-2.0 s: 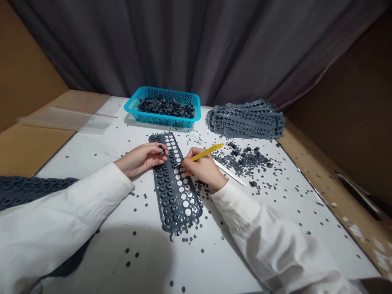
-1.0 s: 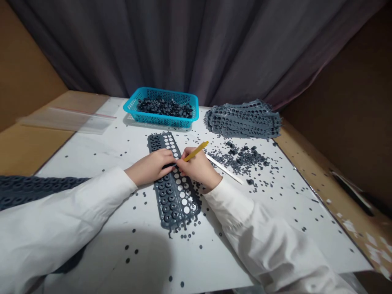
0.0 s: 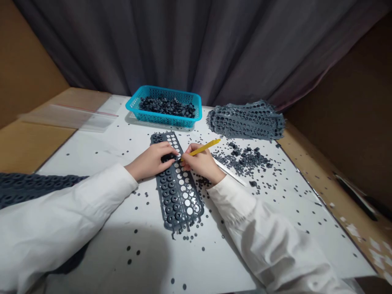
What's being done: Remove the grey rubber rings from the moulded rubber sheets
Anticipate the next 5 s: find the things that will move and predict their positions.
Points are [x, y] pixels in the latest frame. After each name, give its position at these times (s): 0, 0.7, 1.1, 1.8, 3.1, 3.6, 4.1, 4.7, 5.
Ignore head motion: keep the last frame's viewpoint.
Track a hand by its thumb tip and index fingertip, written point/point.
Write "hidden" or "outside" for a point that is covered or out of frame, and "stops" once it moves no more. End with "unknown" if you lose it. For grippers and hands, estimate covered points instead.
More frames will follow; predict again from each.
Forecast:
left hand: [174, 159]/[179, 156] [176, 157]/[177, 160] [177, 157]/[177, 160] [175, 164]/[174, 166] [177, 163]/[180, 162] [178, 164]/[177, 166] [178, 160]/[177, 164] [177, 154]/[176, 157] [176, 148]/[175, 152]

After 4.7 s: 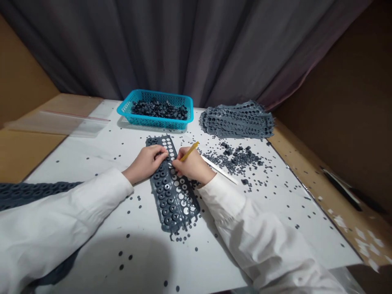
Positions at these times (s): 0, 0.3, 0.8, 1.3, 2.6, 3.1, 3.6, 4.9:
yellow craft knife: [187, 154] [190, 153] [191, 153] [203, 147] [178, 161] [222, 147] [204, 135] [187, 154]
grey moulded rubber sheet: [171, 182] [172, 184] [171, 184] [171, 184] [171, 184] [171, 184] [171, 184] [164, 196]
handful of grey rubber rings: hidden hidden [160, 145] [153, 154] [163, 154] hidden hidden hidden
left hand: [169, 156]/[168, 159] [167, 150]/[167, 154] [159, 144]/[163, 145] [159, 143]/[160, 152] [165, 150]/[160, 161] [163, 124]/[163, 125] [166, 103]/[162, 92] [170, 170]/[172, 169]
right hand: [174, 162]/[178, 162] [173, 162]/[179, 160] [176, 163]/[178, 161] [175, 147]/[179, 146] [165, 156]/[169, 153] [218, 147]/[219, 143] [195, 134]/[188, 143] [179, 157]/[179, 165]

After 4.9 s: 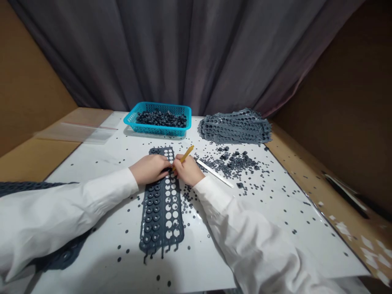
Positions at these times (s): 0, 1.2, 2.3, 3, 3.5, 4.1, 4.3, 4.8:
yellow craft knife: [184, 158] [183, 155] [189, 156] [183, 155] [183, 156] [206, 147] [190, 163] [199, 158]
left hand: [169, 172]/[170, 172] [169, 167]/[170, 166] [169, 167]/[171, 166] [167, 165]/[167, 168] [165, 150]/[164, 153] [163, 148]/[168, 153] [166, 147]/[172, 149] [165, 153]/[169, 153]
right hand: [176, 160]/[176, 168] [177, 157]/[176, 164] [179, 158]/[176, 162] [177, 157]/[177, 165] [177, 157]/[176, 165] [189, 135]/[186, 139] [164, 161]/[183, 154] [169, 153]/[188, 147]

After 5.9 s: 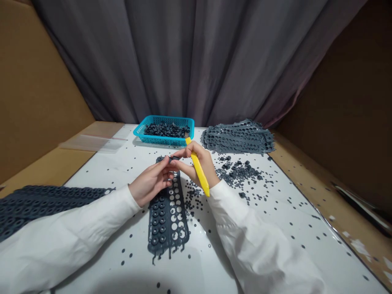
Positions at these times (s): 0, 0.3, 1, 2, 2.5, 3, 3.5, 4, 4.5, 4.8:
yellow craft knife: [198, 167] [196, 168] [193, 184] [194, 179] [193, 210] [193, 210] [195, 207] stops
grey moulded rubber sheet: [167, 203] [167, 203] [167, 203] [165, 191] stops
left hand: [169, 157]/[177, 163] [171, 157]/[179, 160] [164, 128]/[154, 118] [166, 159]/[164, 149] [157, 229]/[161, 225] [162, 228]/[160, 230] [160, 206]/[161, 207] outside outside [139, 219]/[149, 220]
right hand: [173, 162]/[188, 158] [171, 164]/[187, 159] [194, 178]/[193, 177] [171, 190]/[172, 189] [172, 222]/[170, 224] [171, 220]/[173, 226] [171, 220]/[174, 228] [169, 221]/[170, 222] [171, 220]/[170, 218] [173, 219]/[176, 218]

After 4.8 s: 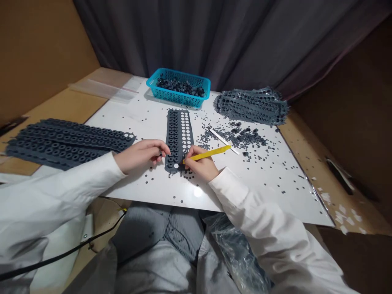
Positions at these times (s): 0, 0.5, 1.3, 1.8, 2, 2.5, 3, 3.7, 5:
yellow craft knife: [207, 154] [207, 153] [204, 153] [205, 153] [204, 154] [206, 152] [201, 151] [205, 144] [204, 139]
left hand: [161, 153]/[169, 155] [172, 159]/[180, 157] [177, 153]/[178, 154] [176, 160]/[173, 165] [175, 136]/[174, 140] [177, 155]/[179, 154] [176, 155]/[174, 159] [178, 142]/[179, 144] [176, 138]/[179, 139]
right hand: [186, 160]/[189, 159] [186, 157]/[189, 157] [185, 157]/[188, 158] [185, 157]/[188, 157] [185, 157]/[189, 158] [185, 153]/[188, 154] [185, 154]/[188, 154] [185, 147]/[187, 147] [185, 143]/[188, 144]

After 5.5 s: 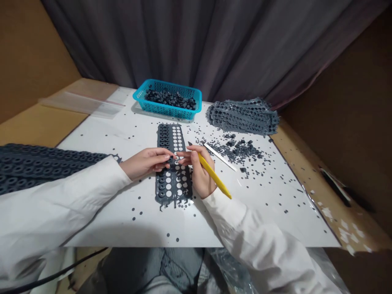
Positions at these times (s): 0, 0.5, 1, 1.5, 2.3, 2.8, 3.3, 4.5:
yellow craft knife: [210, 171] [210, 167] [201, 159] [202, 160] [196, 162] [193, 160] stops
handful of grey rubber rings: [171, 161] [165, 161] [161, 161] [160, 159] [155, 91] hidden hidden hidden
left hand: [172, 157]/[174, 158] [166, 154]/[170, 159] [163, 154]/[166, 158] [162, 152]/[168, 156] [160, 79]/[166, 95] [172, 91]/[168, 93] [164, 94]/[165, 90] [163, 141]/[162, 146]
right hand: [194, 151]/[188, 148] [191, 150]/[185, 141] [180, 153]/[173, 149] [181, 161]/[177, 162] [179, 163]/[175, 168] stops

